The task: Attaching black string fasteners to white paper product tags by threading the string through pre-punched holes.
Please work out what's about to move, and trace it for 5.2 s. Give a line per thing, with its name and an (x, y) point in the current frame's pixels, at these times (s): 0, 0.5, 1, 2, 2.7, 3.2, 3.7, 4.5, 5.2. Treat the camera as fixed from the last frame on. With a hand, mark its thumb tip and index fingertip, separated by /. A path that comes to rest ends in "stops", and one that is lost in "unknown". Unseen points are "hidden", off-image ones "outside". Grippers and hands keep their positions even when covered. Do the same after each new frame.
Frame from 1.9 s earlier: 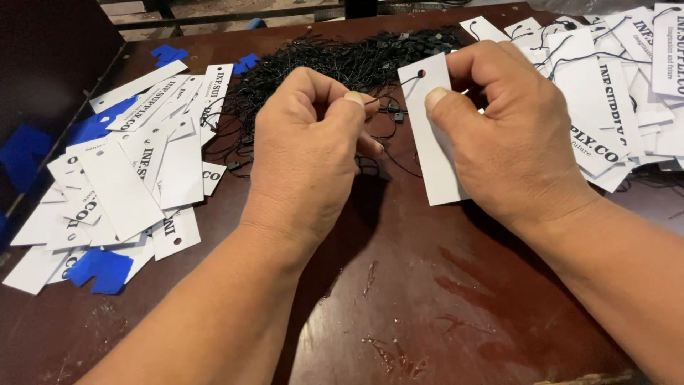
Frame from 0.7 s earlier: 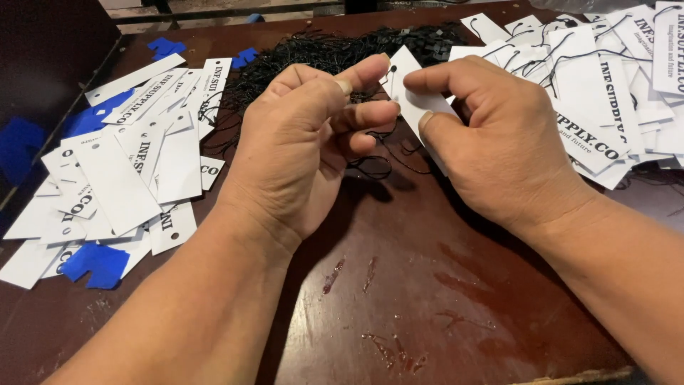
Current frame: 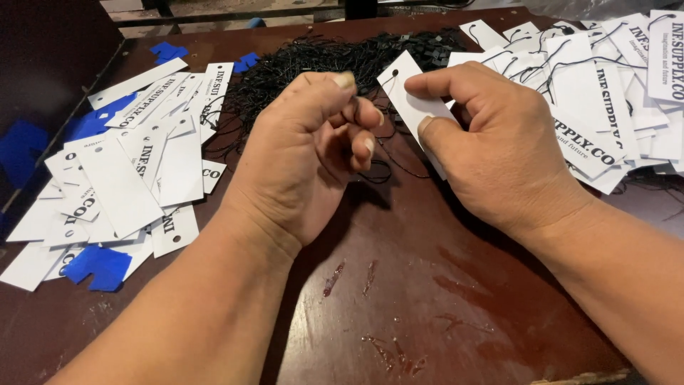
white paper tag: (420, 112) (430, 89) (434, 90) (477, 57) (464, 56) (604, 16) (653, 55) (634, 52) (634, 52)
black string fastener: (374, 94) (401, 84) (409, 82) (472, 27) (457, 25) outside (647, 23) (637, 24) (637, 24)
left hand: (353, 81)/(342, 93) (407, 118)/(412, 98) (418, 106)/(390, 136) (408, 120)/(411, 128) (400, 115)/(405, 108) (364, 107)/(375, 94) (317, 91)/(328, 80) (348, 113)/(361, 108) (351, 113)/(365, 115)
right hand: (431, 121)/(410, 86) (444, 103)/(420, 70) (441, 106)/(425, 72) (466, 91)/(491, 20) (463, 93)/(471, 26) (594, 17)/outside (632, 62)/outside (412, 122)/(410, 123) (412, 115)/(419, 125)

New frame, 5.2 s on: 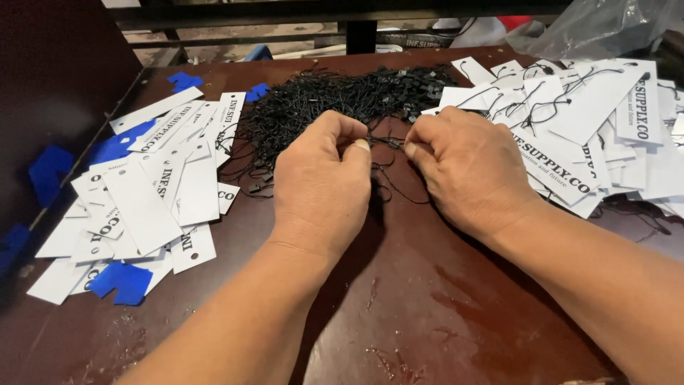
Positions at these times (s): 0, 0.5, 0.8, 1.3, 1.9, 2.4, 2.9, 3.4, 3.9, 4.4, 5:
black string fastener: (387, 142) (406, 143) (433, 120) (452, 120) (503, 102) (423, 150) (426, 158) (429, 158) (415, 166) (422, 178) (421, 172)
left hand: (356, 145)/(368, 146) (398, 165)/(405, 104) (386, 150)/(393, 136) (375, 140)/(388, 135) (345, 137)/(357, 131) (410, 146)/(426, 129) (401, 164)/(407, 158) (408, 158)/(402, 161) (408, 167)/(409, 151) (413, 164)/(424, 145) (401, 146)/(411, 138)
right hand: (409, 146)/(416, 154) (419, 136)/(403, 131) (481, 107)/(460, 101) (510, 119)/(507, 110) (546, 101)/(548, 85) (443, 169)/(445, 100) (447, 160)/(436, 162) (453, 151)/(449, 166) (426, 173)/(423, 147) (418, 185)/(420, 182) (430, 170)/(432, 179)

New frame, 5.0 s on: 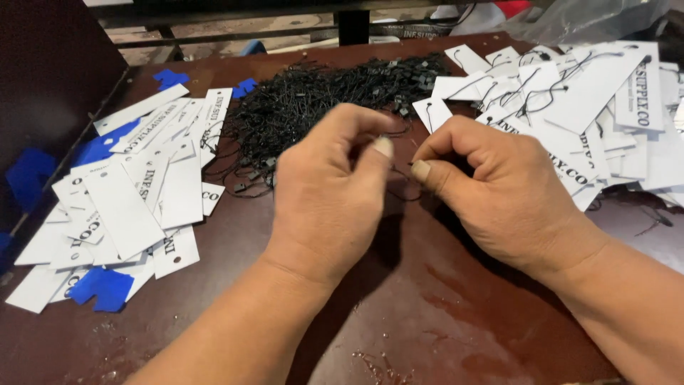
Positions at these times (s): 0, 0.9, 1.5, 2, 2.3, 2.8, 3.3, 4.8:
white paper tag: (124, 211) (81, 197) (346, 168) (376, 188) (375, 185) (378, 162) (392, 196) (416, 180)
black string fastener: (406, 169) (413, 169) (405, 119) (386, 135) (394, 133) (395, 134) (392, 141) (372, 130)
left hand: (383, 142)/(393, 133) (86, 172)/(73, 186) (334, 168)/(344, 129) (376, 183)/(397, 137) (375, 180)/(393, 131) (377, 180)/(398, 132) (381, 151)/(398, 142) (342, 126)/(358, 137)
right hand: (416, 166)/(418, 176) (420, 170)/(419, 184) (417, 123)/(411, 141) (395, 138)/(394, 148) (402, 136)/(402, 149) (403, 137)/(403, 152) (403, 140)/(398, 151) (407, 141)/(398, 144)

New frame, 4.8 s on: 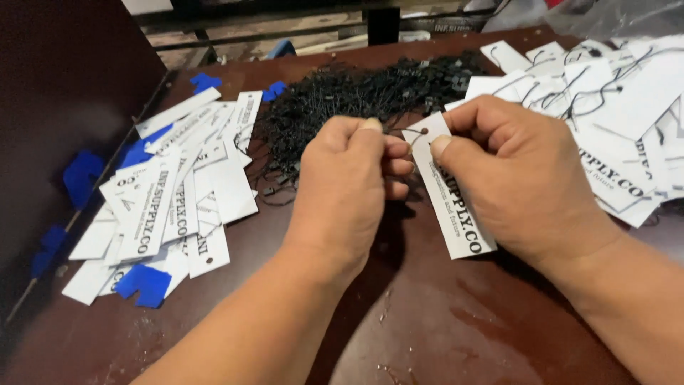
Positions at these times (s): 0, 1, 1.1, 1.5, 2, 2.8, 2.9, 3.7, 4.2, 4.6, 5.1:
white paper tag: (451, 186) (483, 144) (486, 142) (497, 140) (514, 115) (539, 117) (548, 119) outside (653, 135) stops
black string fastener: (404, 132) (462, 102) (467, 97) (484, 89) (498, 71) (506, 90) (509, 91) outside (624, 98) stops
black string fastener: hidden hidden hidden hidden hidden hidden hidden hidden (408, 140) (401, 160) (400, 159)
left hand: (373, 127)/(389, 139) (396, 156)/(397, 171) (378, 146)/(379, 171) (380, 143)/(364, 168) (383, 154)/(375, 170) (385, 161)/(387, 175) (385, 163)/(389, 176) (393, 161)/(405, 172) (358, 159)/(360, 144) (370, 165)/(373, 161) (373, 167)/(379, 158)
right hand: (442, 143)/(431, 146) (495, 101)/(491, 101) (501, 95)/(496, 101) (514, 98)/(512, 89) (508, 106)/(513, 58) (527, 113)/(518, 69) (535, 109)/(525, 65) outside (448, 143)/(431, 118) (415, 144)/(423, 151) (415, 145)/(428, 153)

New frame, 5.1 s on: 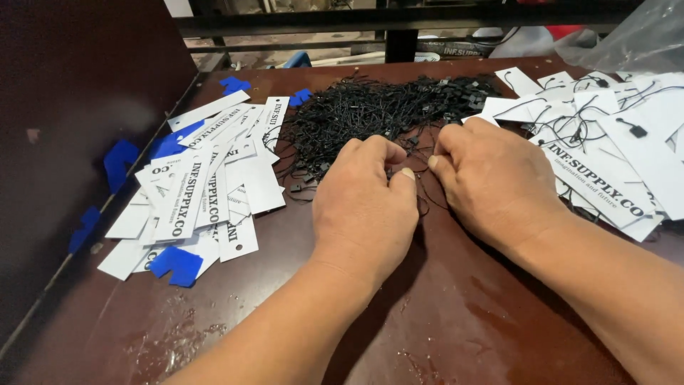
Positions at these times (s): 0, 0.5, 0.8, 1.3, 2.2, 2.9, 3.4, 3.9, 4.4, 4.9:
black string fastener: (421, 169) (435, 147) (433, 149) (429, 158) (483, 123) (449, 144) (449, 149) (482, 148) (466, 142) (420, 162)
left hand: (400, 174)/(404, 166) (429, 178)/(429, 128) (420, 168)/(424, 168) (413, 165)/(410, 176) (389, 133)/(393, 152) (433, 137)/(429, 160) (412, 142)/(419, 162) (417, 122)/(414, 112) (427, 159)/(426, 168) (421, 172)/(423, 112)
right hand: (435, 157)/(446, 166) (445, 140)/(457, 148) (443, 140)/(451, 148) (438, 151)/(444, 164) (534, 127)/(520, 120) (448, 138)/(423, 132) (470, 136)/(472, 157) (487, 105)/(471, 122) (479, 110)/(465, 125) (431, 168)/(412, 161)

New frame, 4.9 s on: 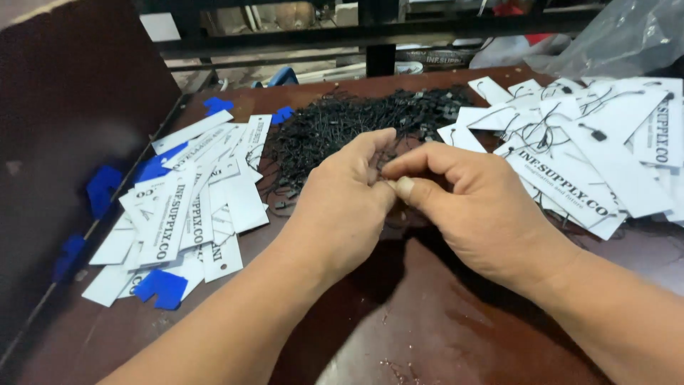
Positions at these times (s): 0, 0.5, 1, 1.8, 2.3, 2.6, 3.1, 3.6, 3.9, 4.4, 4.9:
white paper tag: (167, 218) (167, 218) (170, 223) (288, 196) (404, 225) (405, 221) (403, 226) (400, 234) (398, 241) (433, 239) (455, 232)
black string fastener: (389, 182) (389, 205) (404, 192) (421, 198) (421, 196) (424, 191) (426, 186) (421, 188) (421, 192) (421, 183) (416, 177)
left hand: (390, 191)/(392, 133) (386, 190)/(395, 154) (195, 195)/(134, 196) (290, 165)/(284, 157) (403, 210)/(415, 180) (411, 213)/(427, 171) (415, 201)/(442, 182) (408, 207)/(433, 186) (416, 214)/(436, 182) (420, 179)/(417, 186) (409, 177)/(400, 185)
right hand: (400, 187)/(383, 180) (390, 211)/(387, 222) (408, 194)/(412, 213) (426, 186)/(429, 204) (428, 186)/(428, 205) (431, 186)/(428, 206) (430, 183)/(436, 203) (432, 184)/(432, 205) (436, 189)/(432, 207) (429, 185)/(429, 201) (448, 153)/(428, 207)

